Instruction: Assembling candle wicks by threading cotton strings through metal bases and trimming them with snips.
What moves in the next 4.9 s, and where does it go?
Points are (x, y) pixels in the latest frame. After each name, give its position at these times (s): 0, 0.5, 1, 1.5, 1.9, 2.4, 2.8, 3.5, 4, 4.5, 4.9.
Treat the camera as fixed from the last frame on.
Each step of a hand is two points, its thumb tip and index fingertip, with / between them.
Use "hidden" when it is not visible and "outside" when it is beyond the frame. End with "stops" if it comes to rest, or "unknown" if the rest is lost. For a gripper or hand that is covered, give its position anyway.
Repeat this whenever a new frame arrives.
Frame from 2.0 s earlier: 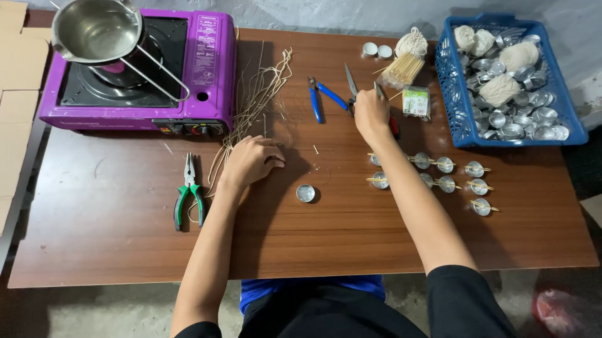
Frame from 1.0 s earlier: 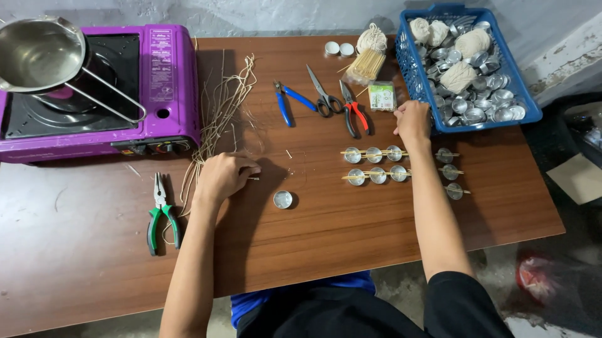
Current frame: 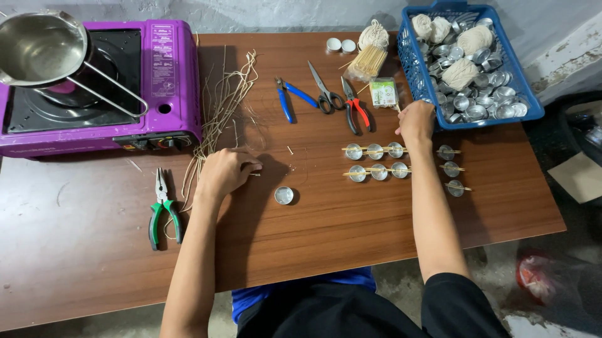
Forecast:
pair of wooden toothpicks: (399, 109) (401, 112) (310, 148) (292, 165) (293, 160) (313, 152) (328, 144) (325, 145) (340, 137) stops
short cotton wick piece: (255, 175) (255, 174) (286, 162) hidden hidden hidden hidden hidden hidden hidden hidden
left hand: (258, 167)/(257, 165) (257, 166)/(254, 164) (286, 155)/(286, 141) (295, 158)/(293, 156) (294, 160)/(291, 155) (300, 168)/(298, 161) (298, 181)/(294, 175) (293, 168)/(289, 168) (322, 161)/(314, 151) (309, 151)/(307, 141) (296, 169)/(283, 158)
right hand: (403, 115)/(399, 122) (406, 126)/(407, 129) (321, 162)/(319, 160) (288, 175)/(292, 160) (288, 168)/(289, 162) (315, 158)/(312, 153) (330, 150)/(330, 146) (328, 150)/(328, 147) (342, 142)/(343, 141) stops

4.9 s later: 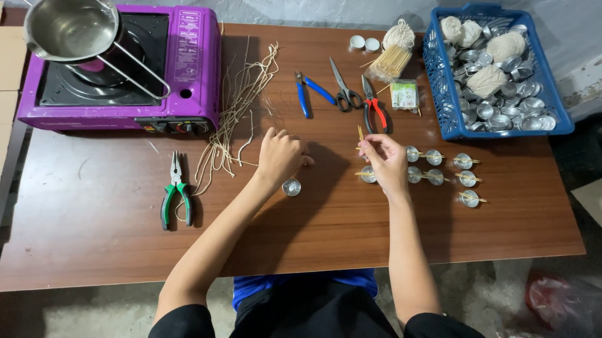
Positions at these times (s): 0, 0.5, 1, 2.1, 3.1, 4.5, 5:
pair of wooden toothpicks: (361, 136) (360, 137) (344, 144) (309, 145) stops
left hand: (309, 164)/(298, 152) (301, 165)/(301, 153) (308, 138)/(304, 130) (310, 151)/(307, 139) (306, 145)/(307, 141) (302, 143)/(305, 146) (308, 154)/(307, 144)
right hand: (363, 141)/(363, 140) (361, 142)/(361, 141) (346, 149)/(345, 146) (313, 148)/(311, 145) (311, 150)/(307, 147) (311, 150)/(304, 145) (318, 150)/(306, 143)

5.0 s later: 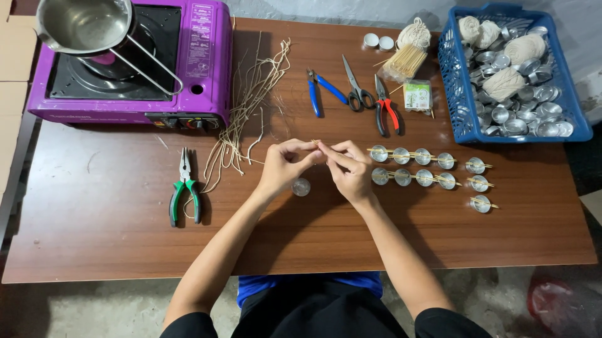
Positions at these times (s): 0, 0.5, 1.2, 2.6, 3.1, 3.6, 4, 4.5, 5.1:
pair of wooden toothpicks: (319, 146) (318, 148) (320, 148) (326, 146) (319, 167) (325, 147) (321, 159) (321, 161) (322, 156)
left hand: (320, 154)/(319, 145) (313, 151)/(316, 144) (316, 154)/(317, 150) (322, 162)/(309, 154) (310, 159)/(304, 156) (315, 158)/(316, 159) (314, 153)/(312, 156) (312, 160)/(302, 157) (313, 154)/(310, 154)
right hand: (330, 151)/(320, 144) (323, 154)/(320, 147) (324, 151)/(320, 147) (329, 143)/(327, 146) (320, 165)/(321, 168) (327, 147)/(326, 148) (324, 156)/(324, 167) (323, 166)/(320, 164) (324, 151)/(324, 161)

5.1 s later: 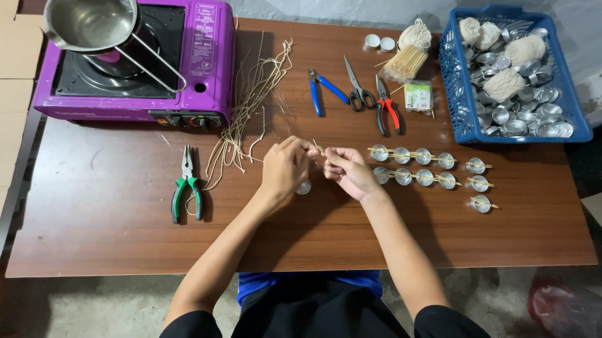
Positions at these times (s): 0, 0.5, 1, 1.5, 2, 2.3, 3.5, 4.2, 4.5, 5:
pair of wooden toothpicks: (323, 154) (318, 164) (326, 149) (324, 151) (325, 154) (324, 154) (321, 162) (320, 171) (318, 165) (318, 157)
left hand: (314, 153)/(311, 152) (314, 156)/(307, 153) (314, 149)/(312, 147) (321, 162)/(323, 158) (318, 158)/(317, 154) (319, 156)/(317, 153) (323, 161)/(324, 157) (320, 173)/(322, 170) (317, 162)/(317, 160) (319, 154)/(317, 147)
right hand: (325, 149)/(324, 159) (320, 164)/(320, 165) (332, 148)/(331, 149) (328, 151)/(328, 151) (328, 150)/(325, 157) (329, 150)/(325, 159) (321, 161)/(319, 167) (321, 175)/(320, 182) (318, 168)/(317, 165) (317, 159)/(315, 155)

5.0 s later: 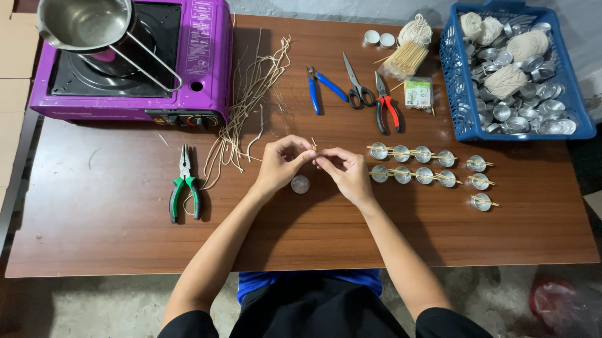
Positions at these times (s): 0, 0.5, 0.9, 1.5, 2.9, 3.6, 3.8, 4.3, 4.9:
left hand: (317, 153)/(315, 146) (318, 156)/(318, 144) (316, 163)/(307, 149) (313, 167)/(306, 149) (319, 166)/(318, 161) (317, 165)/(315, 160) (314, 166)/(309, 156) (308, 164)/(305, 161) (311, 165)/(307, 157)
right hand: (315, 158)/(313, 154) (316, 159)/(317, 154) (321, 157)/(320, 155) (318, 156)/(319, 157) (326, 147)/(326, 144) (318, 159)/(320, 151) stops

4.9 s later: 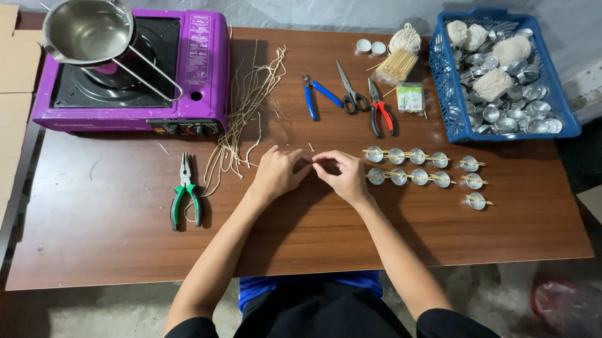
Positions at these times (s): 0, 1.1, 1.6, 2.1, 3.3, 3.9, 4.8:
red and black pliers: (378, 105) (377, 103) (388, 100) (326, 162) (314, 163) (313, 161) (319, 161)
pair of wooden toothpicks: (311, 161) (306, 133) (301, 132) (302, 133) (297, 136) (297, 139) (302, 138)
left hand: (309, 169)/(305, 161) (302, 145)/(300, 140) (295, 139)/(297, 136) (297, 140)/(300, 135) (294, 138)/(298, 137) (295, 140)/(297, 138) (293, 134)/(301, 139)
right hand: (314, 164)/(314, 158) (366, 123)/(381, 121) (393, 109)/(398, 118) (337, 171)/(341, 181) (314, 171)/(320, 175) (315, 172)/(317, 173) (321, 171)/(326, 173)

